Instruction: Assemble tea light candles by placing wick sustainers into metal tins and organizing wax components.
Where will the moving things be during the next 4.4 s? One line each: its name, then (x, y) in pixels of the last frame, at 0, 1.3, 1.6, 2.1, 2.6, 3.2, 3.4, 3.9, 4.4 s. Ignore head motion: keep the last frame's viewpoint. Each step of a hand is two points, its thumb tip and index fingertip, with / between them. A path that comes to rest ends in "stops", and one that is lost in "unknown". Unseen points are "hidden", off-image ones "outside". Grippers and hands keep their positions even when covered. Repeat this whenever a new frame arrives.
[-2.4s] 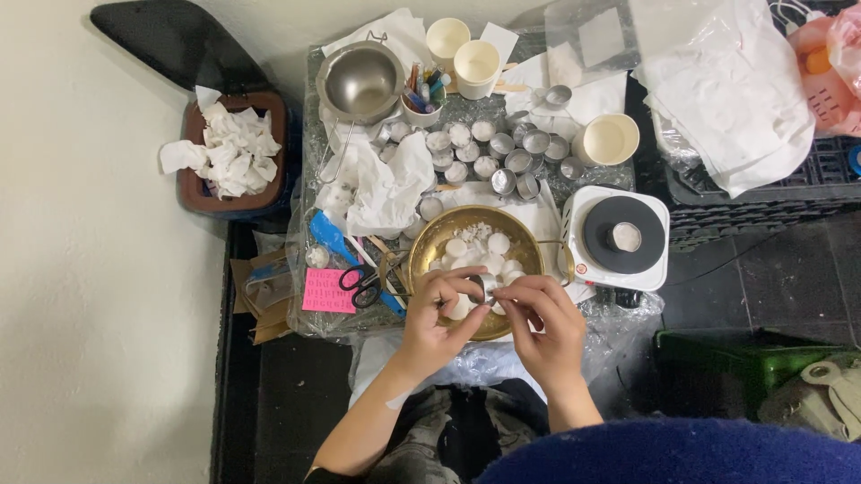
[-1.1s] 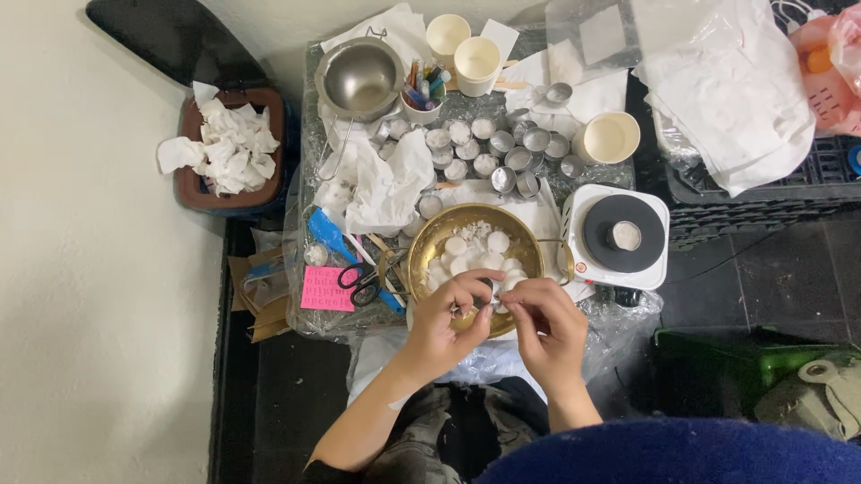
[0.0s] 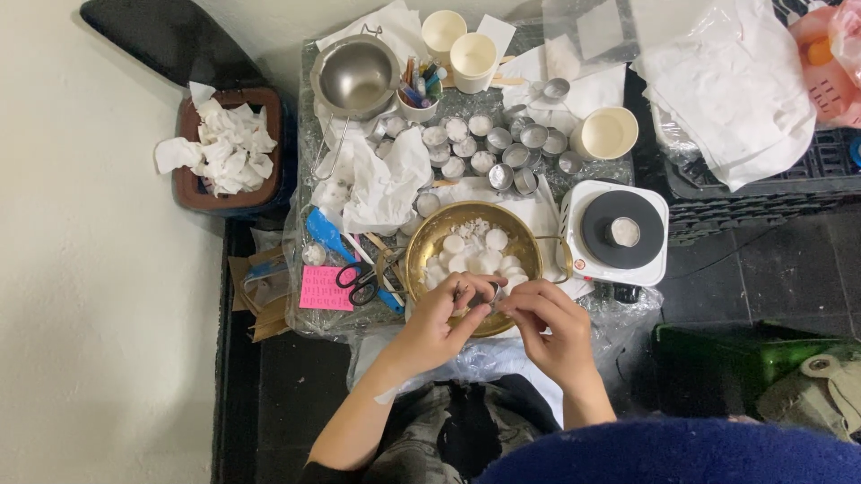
aluminum tea light tin: (494, 294) (492, 292) (488, 292) (480, 282) stops
metal tweezers: hidden (438, 272) (439, 268) (424, 271) (426, 272) (420, 273) (421, 273) stops
left hand: (485, 308)/(460, 307) (471, 298)/(448, 294) (467, 296)/(450, 292) (466, 296)/(440, 290) (472, 297)/(447, 291) (464, 294)/(438, 291) (463, 291)/(439, 288) (466, 294)/(441, 294) (467, 294)/(442, 295)
right hand: (509, 309)/(507, 304) (502, 294)/(491, 274) (502, 296)/(497, 273) (506, 300)/(509, 292) (507, 296)/(509, 290) (514, 297)/(501, 283) (508, 296)/(509, 287) (504, 292)/(503, 284) (502, 296)/(500, 289)

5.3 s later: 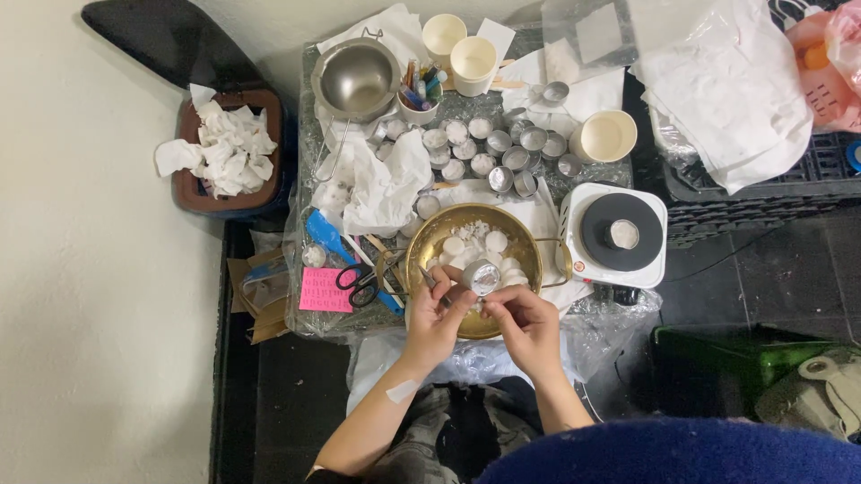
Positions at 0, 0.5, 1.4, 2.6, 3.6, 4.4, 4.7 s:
metal tweezers: (429, 278) (420, 283) (422, 287) (422, 283) (424, 282) (426, 294) (427, 297)
right hand: (491, 305)/(489, 301) (500, 294)/(501, 286) (501, 294)/(506, 288) (498, 299)/(498, 295) (494, 305)/(493, 301) stops

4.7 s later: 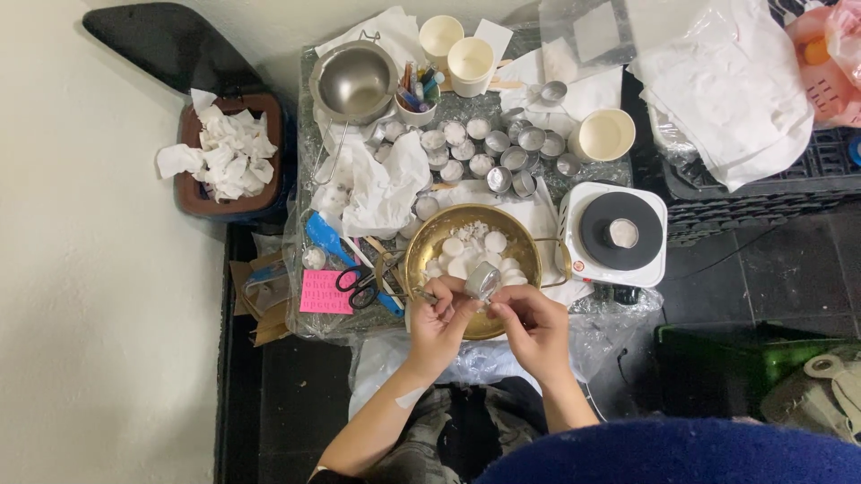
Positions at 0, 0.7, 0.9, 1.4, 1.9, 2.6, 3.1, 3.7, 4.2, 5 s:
right hand: (496, 307)/(498, 300) (505, 296)/(510, 295) (504, 281)/(505, 275) (501, 295)/(505, 288) (503, 296)/(505, 290) (503, 299)/(498, 295) (505, 304)/(501, 302) (512, 305)/(506, 307) (505, 306)/(507, 304) (510, 311)/(509, 305)

